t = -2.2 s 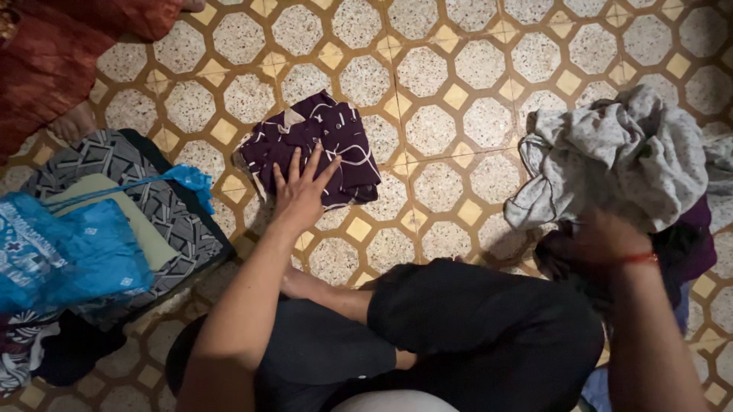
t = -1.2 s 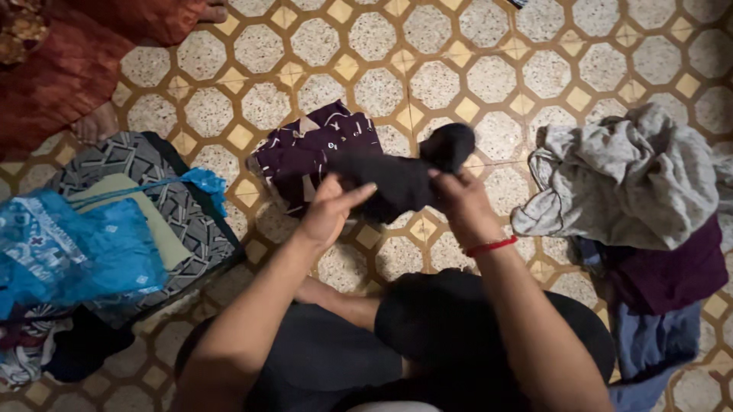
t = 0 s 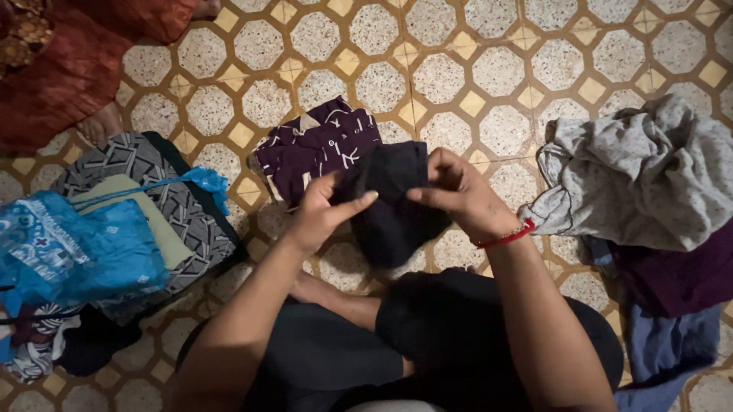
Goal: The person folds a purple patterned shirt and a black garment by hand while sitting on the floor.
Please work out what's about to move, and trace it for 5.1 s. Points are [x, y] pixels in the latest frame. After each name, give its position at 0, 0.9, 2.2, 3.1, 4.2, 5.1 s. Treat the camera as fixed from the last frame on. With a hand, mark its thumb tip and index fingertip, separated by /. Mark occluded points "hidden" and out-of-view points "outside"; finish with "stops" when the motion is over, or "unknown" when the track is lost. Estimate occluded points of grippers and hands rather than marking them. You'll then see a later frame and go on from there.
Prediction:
black garment: [394, 201] [391, 192] [386, 197] [376, 162] [391, 166] [387, 182]
left hand: [375, 202]/[379, 187] [347, 165]/[344, 162] [378, 192]/[373, 176] [341, 154]/[338, 160] [343, 169]/[345, 151] [339, 175]/[342, 141]
right hand: [408, 194]/[422, 174] [439, 155]/[442, 159] [405, 170]/[405, 164] [418, 167]/[418, 166] [445, 156]/[440, 132] [431, 172]/[449, 152]

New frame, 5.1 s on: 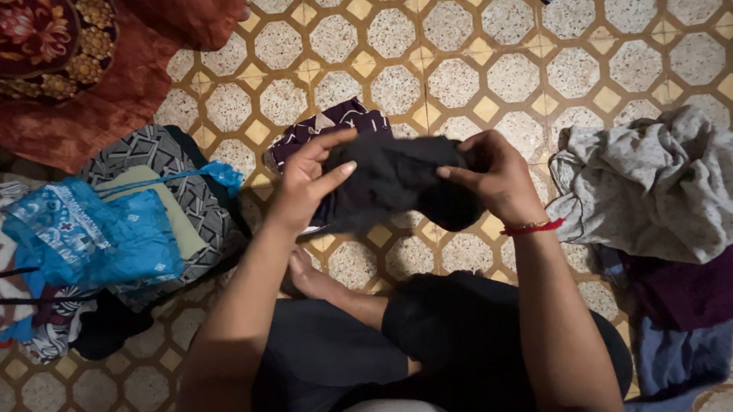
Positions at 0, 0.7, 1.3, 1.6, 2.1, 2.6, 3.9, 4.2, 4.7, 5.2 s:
black garment: [397, 180] [402, 178] [414, 154] [405, 177] [403, 173] [398, 165] [416, 159] [411, 165] [415, 143] [424, 149]
left hand: [350, 171]/[354, 137] [362, 185]/[368, 148] [361, 177]/[363, 167] [364, 181]/[363, 175] [370, 183]/[369, 174] [354, 157]/[350, 157] [342, 178]/[345, 132] [351, 190]/[349, 125] [340, 174]/[338, 133] [330, 162]/[322, 124]
right hand: [442, 171]/[461, 151] [460, 162]/[467, 148] [463, 159]/[459, 143] [446, 170]/[456, 163] [451, 159]/[458, 154] [447, 161]/[457, 139] [517, 136]/[525, 91] [522, 143]/[518, 105] [501, 161]/[507, 110] [539, 136]/[556, 127]

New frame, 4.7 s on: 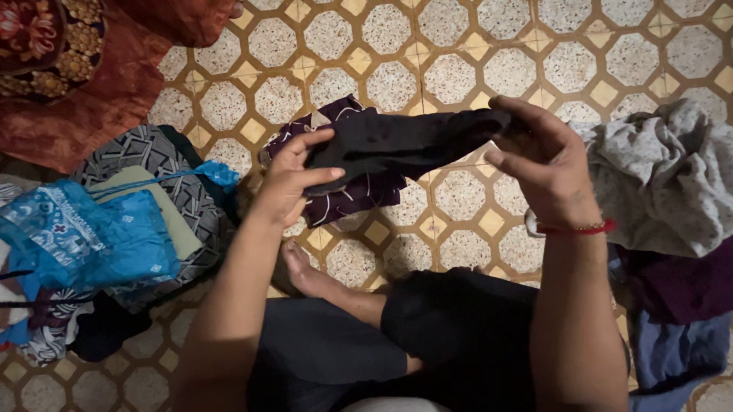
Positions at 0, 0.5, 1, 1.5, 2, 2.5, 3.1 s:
black garment: [412, 141] [421, 146] [406, 160] [410, 145] [437, 150] [446, 148] [436, 148]
left hand: [337, 172]/[335, 131] [327, 160]/[319, 122] [299, 135]/[308, 123] [306, 138]/[317, 128] [329, 145]/[324, 132] [321, 156]/[327, 139] [329, 161]/[336, 149]
right hand: [499, 158]/[504, 107] [536, 133]/[553, 123] [517, 120]/[508, 117] [523, 113]/[516, 120] [536, 107]/[538, 122] [554, 106]/[565, 83] [539, 131]/[566, 122]

